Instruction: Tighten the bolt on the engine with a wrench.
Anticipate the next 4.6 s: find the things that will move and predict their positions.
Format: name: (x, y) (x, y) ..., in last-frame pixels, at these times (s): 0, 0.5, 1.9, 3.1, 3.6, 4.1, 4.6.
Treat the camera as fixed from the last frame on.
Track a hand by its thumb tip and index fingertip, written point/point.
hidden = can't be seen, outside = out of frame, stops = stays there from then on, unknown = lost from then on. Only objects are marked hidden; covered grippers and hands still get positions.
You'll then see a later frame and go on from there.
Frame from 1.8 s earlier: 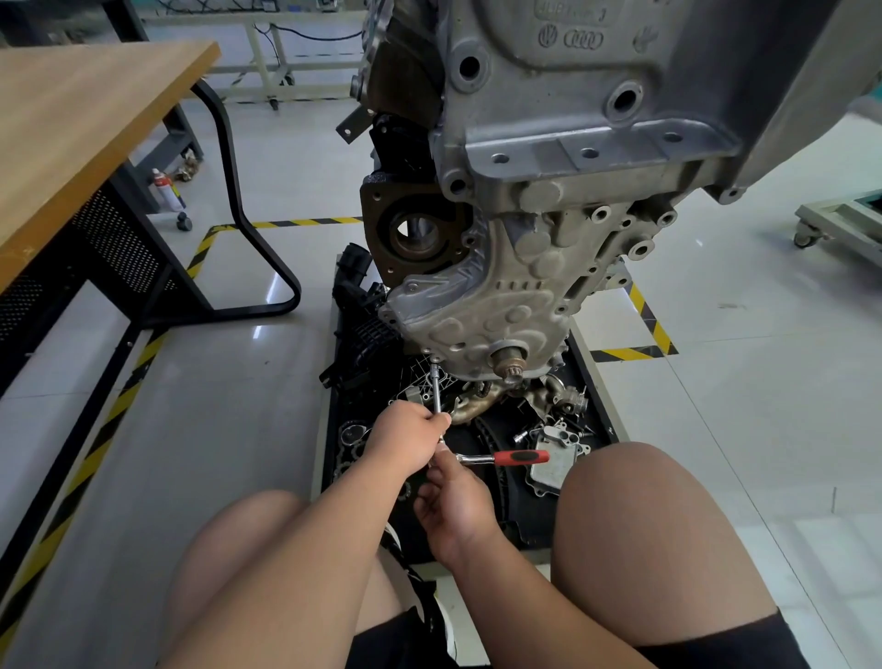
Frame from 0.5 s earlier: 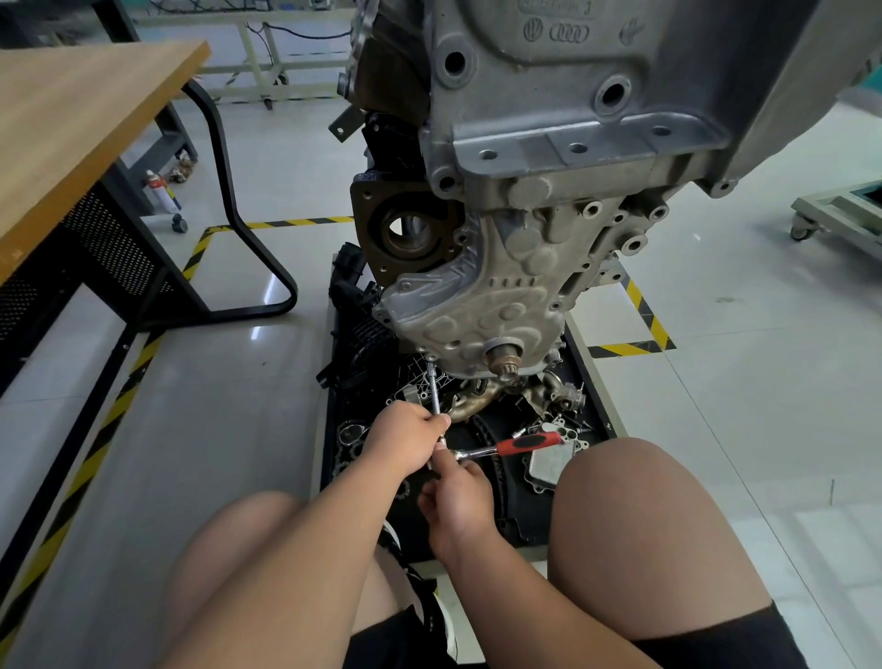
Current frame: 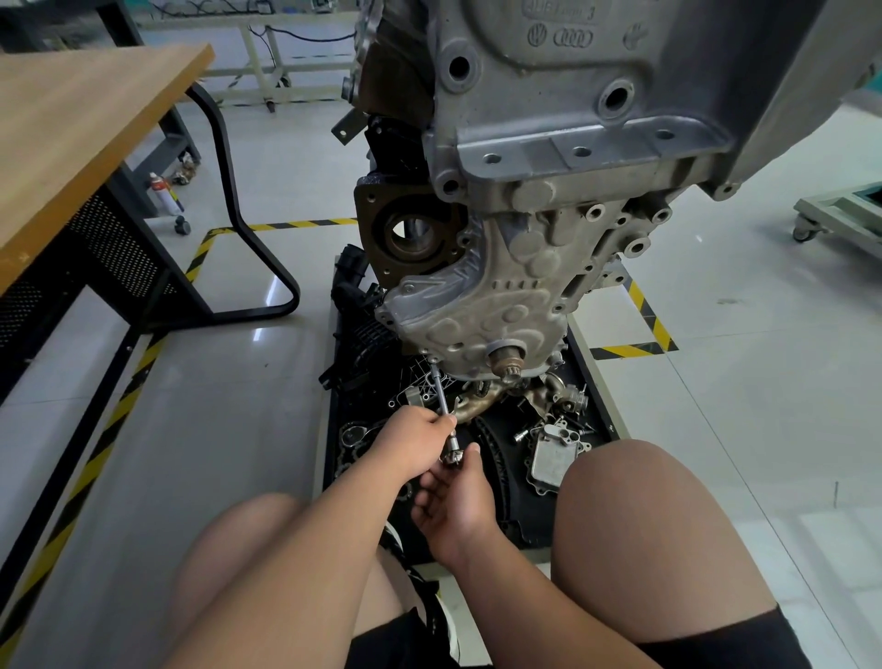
ratchet wrench with red handle and extension: (453, 452) (452, 455) (451, 453) (459, 450) (479, 453) (457, 451) (449, 455)
right hand: (466, 443)/(422, 463) (459, 443)/(421, 467) (460, 440)/(424, 466) (468, 442)/(438, 472) (449, 440)/(431, 466) stops

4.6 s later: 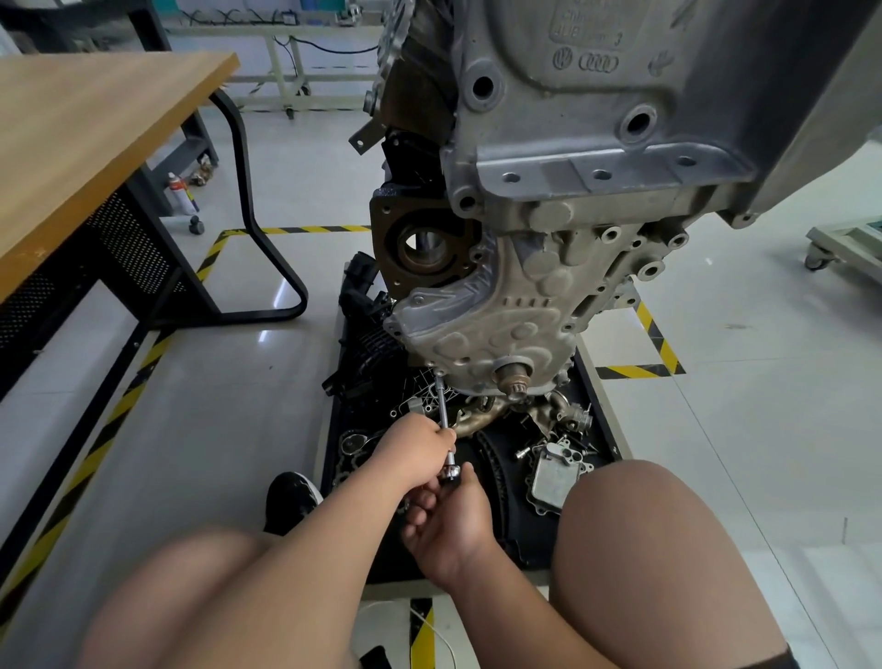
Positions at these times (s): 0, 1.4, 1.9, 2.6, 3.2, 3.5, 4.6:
ratchet wrench with red handle and extension: (451, 470) (452, 469) (479, 468) (455, 467) (480, 471) (476, 466) (474, 466)
right hand: (460, 461)/(428, 485) (463, 458)/(432, 486) (446, 456)/(450, 490) (469, 459)/(434, 487) (450, 453)/(436, 486) (440, 453)/(456, 491) (441, 453)/(433, 482)

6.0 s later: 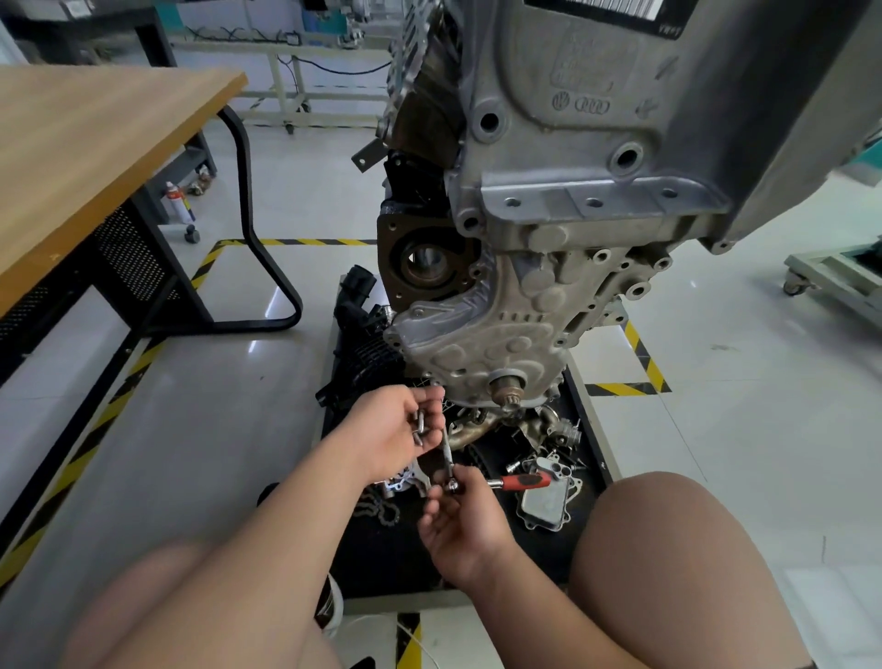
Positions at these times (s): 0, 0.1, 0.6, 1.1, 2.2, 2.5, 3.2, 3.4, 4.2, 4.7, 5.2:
ratchet wrench with red handle and extension: (469, 484) (473, 495) (519, 474) (526, 465) (529, 465) (525, 466) (462, 472) stops
handful of metal bolts: (419, 423) (417, 424) (394, 440) (398, 436) hidden hidden hidden hidden hidden hidden hidden
left hand: (415, 417)/(445, 399) (415, 417)/(445, 397) (415, 395)/(426, 403) (413, 411)/(412, 422) (404, 398)/(415, 414) (409, 393)/(414, 418) (401, 360)/(416, 377) (400, 361)/(417, 380) (411, 363)/(427, 381) (411, 362)/(428, 380) (408, 359)/(419, 380)
right hand: (444, 468)/(433, 478) (446, 482)/(436, 494) (490, 478)/(479, 495) (495, 466)/(484, 485) (501, 471)/(494, 493) (495, 475)/(491, 496) (423, 457)/(404, 475) (420, 455)/(403, 472) (425, 468)/(411, 484) (426, 469)/(409, 484) (426, 461)/(409, 476)

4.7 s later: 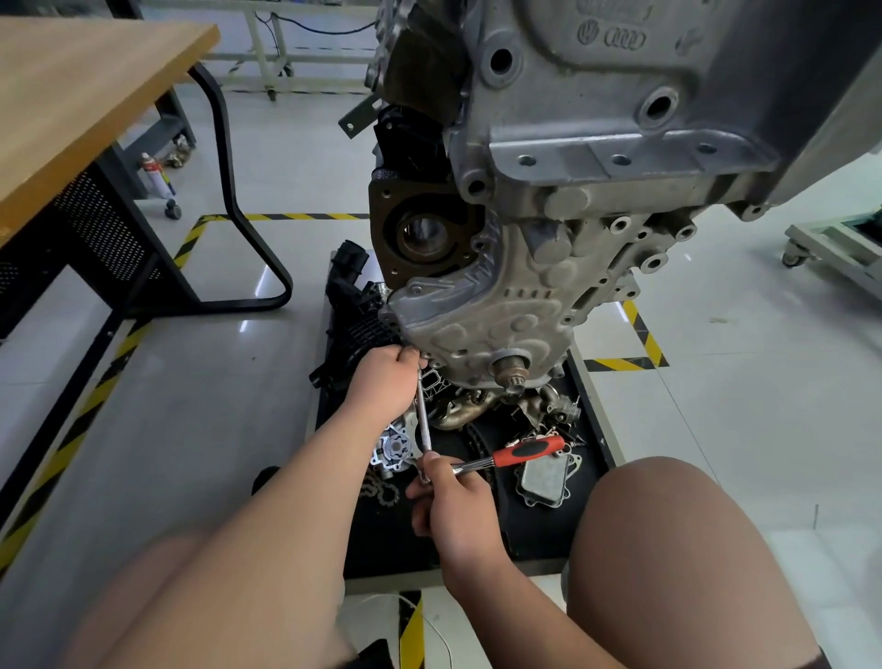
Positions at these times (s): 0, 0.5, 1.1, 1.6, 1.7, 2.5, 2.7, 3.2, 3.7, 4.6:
ratchet wrench with red handle and extension: (463, 468) (462, 461) (462, 469) (462, 466) (462, 466) (472, 461) (472, 459) (464, 466) (462, 459) (444, 455)
left hand: (408, 343)/(427, 361) (405, 340)/(418, 361) (412, 349)/(426, 366) (408, 346)/(425, 361) (411, 346)/(425, 362) (419, 346)/(408, 358) (416, 350)/(406, 359) (410, 362)/(402, 370) (410, 347)/(404, 354) (413, 374)/(423, 396)
right hand: (428, 456)/(410, 471) (427, 447)/(410, 463) (424, 455)/(408, 475) (426, 453)/(409, 472) (427, 454)/(409, 471) (437, 449)/(423, 469) (438, 449)/(422, 471) (426, 457)/(412, 478) (424, 446)/(406, 468) (418, 427)/(395, 441)

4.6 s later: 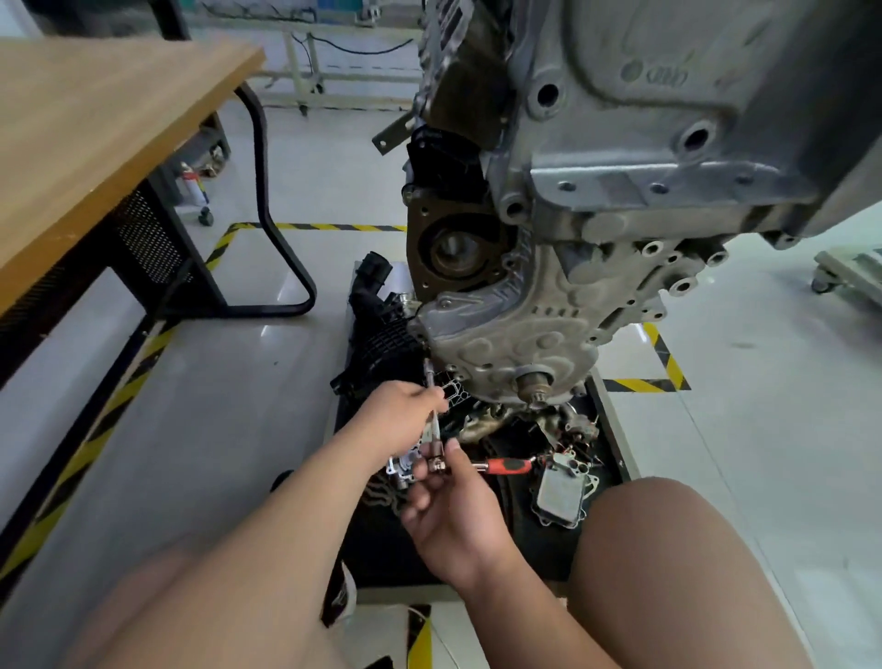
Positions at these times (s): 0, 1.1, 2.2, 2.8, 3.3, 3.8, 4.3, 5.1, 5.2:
ratchet wrench with red handle and extension: (466, 466) (451, 467) (447, 460) (451, 457) (443, 460) (463, 459) (443, 461) (465, 458) (464, 457)
left hand: (438, 385)/(447, 407) (432, 391)/(438, 424) (443, 392)/(451, 419) (440, 389)/(454, 417) (442, 391)/(452, 418) (439, 394)/(441, 426) (439, 395)/(448, 425) (442, 398)/(427, 432) (442, 401)/(434, 438)
right hand: (442, 437)/(419, 450) (420, 457)/(407, 473) (456, 436)/(419, 460) (465, 440)/(417, 467) (460, 438)/(419, 481) (424, 451)/(427, 489) (459, 442)/(428, 474) (428, 441)/(443, 498) (422, 444)/(446, 503)

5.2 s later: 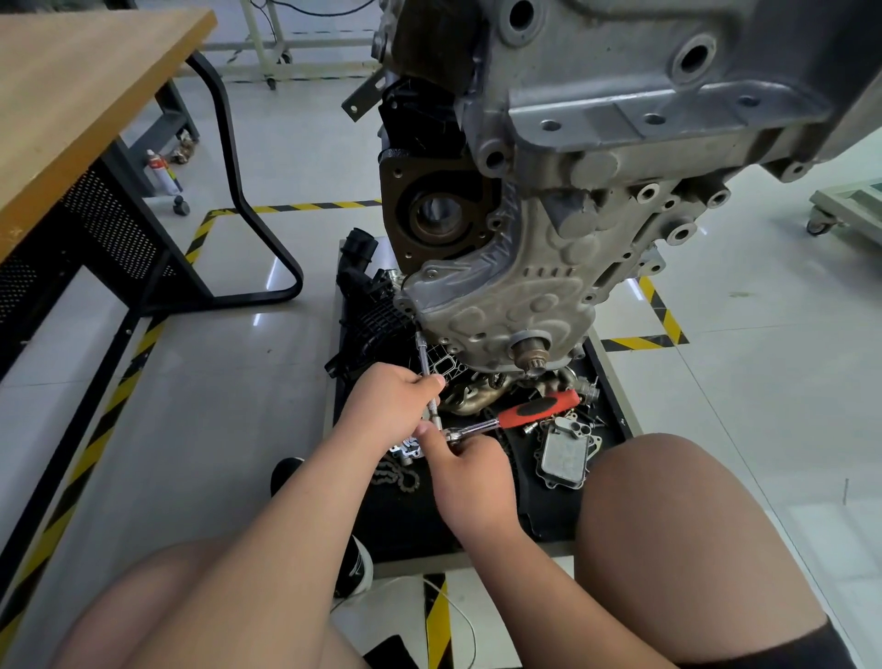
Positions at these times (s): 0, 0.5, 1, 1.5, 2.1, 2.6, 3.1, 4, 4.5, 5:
ratchet wrench with red handle and extension: (463, 432) (449, 434) (468, 429) (447, 432) (432, 432) (459, 432) (445, 433) (463, 429) (447, 431) (478, 421)
left hand: (437, 376)/(431, 415) (443, 376)/(452, 397) (441, 376)/(445, 397) (434, 372)/(442, 404) (434, 369)/(442, 396) (433, 373)/(433, 408) (436, 370)/(450, 403) (438, 373)/(435, 410) (435, 374)/(444, 401) (444, 375)/(444, 403)
right hand: (419, 422)/(448, 479) (455, 407)/(436, 451) (427, 420)/(433, 470) (463, 411)/(420, 454) (444, 405)/(401, 463) (416, 425)/(432, 479) (458, 411)/(423, 459) (423, 424)/(425, 457) (461, 411)/(428, 449) (435, 415)/(439, 455)

